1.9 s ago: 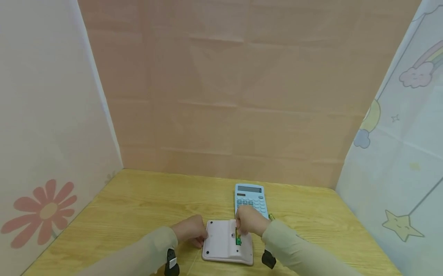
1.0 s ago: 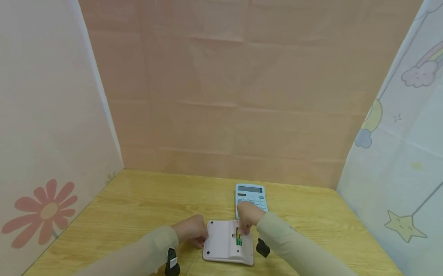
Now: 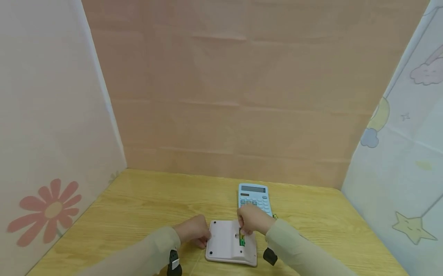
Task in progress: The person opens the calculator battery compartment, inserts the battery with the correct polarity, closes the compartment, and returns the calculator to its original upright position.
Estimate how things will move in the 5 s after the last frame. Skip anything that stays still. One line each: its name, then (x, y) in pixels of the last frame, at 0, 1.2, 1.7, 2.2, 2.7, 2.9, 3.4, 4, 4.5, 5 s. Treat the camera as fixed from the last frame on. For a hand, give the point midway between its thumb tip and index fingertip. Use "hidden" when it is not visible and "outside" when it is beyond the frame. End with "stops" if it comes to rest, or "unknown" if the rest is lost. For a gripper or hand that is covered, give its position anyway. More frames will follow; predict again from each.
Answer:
small pink battery cover: hidden (271, 240) (271, 240) (270, 237) (271, 238) (271, 238) (263, 234) (246, 230) (244, 233) (242, 234)
right hand: (246, 234) (274, 234) (274, 239) (274, 243) (275, 246) (275, 245) (267, 239) (248, 235) (246, 239) (246, 239)

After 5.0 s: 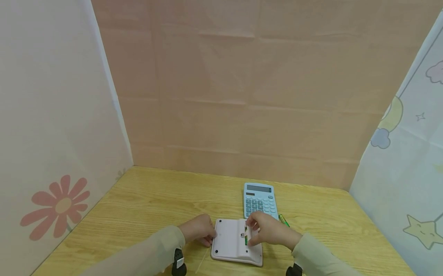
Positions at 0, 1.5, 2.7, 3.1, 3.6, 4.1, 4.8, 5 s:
right hand: (251, 239) (249, 241) (249, 233) (246, 232) (247, 233) (262, 231) stops

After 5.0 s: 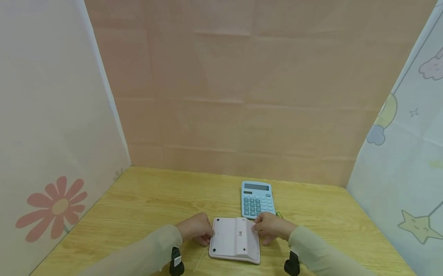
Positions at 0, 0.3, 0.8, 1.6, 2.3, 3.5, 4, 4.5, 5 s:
pink calculator: (235, 240) (234, 240) (235, 239) (234, 239) (233, 229) (234, 225) (233, 218) (232, 208) (233, 199)
small pink battery cover: (244, 234) (243, 234) (244, 233) (243, 232) (242, 224) (241, 219) (242, 214) (241, 211) (240, 206)
left hand: (214, 240) (214, 241) (213, 242) (216, 241) (215, 230) (216, 227) (216, 218) (214, 206) (214, 199)
right hand: (258, 231) (258, 231) (258, 231) (257, 231) (259, 221) (259, 217) (259, 211) (260, 201) (261, 190)

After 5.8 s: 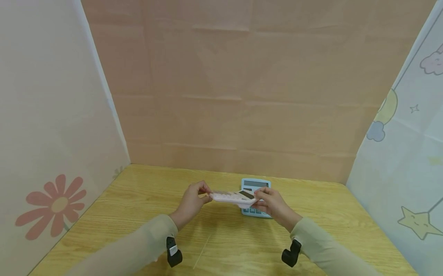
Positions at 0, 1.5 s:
left hand: (214, 199) (206, 189)

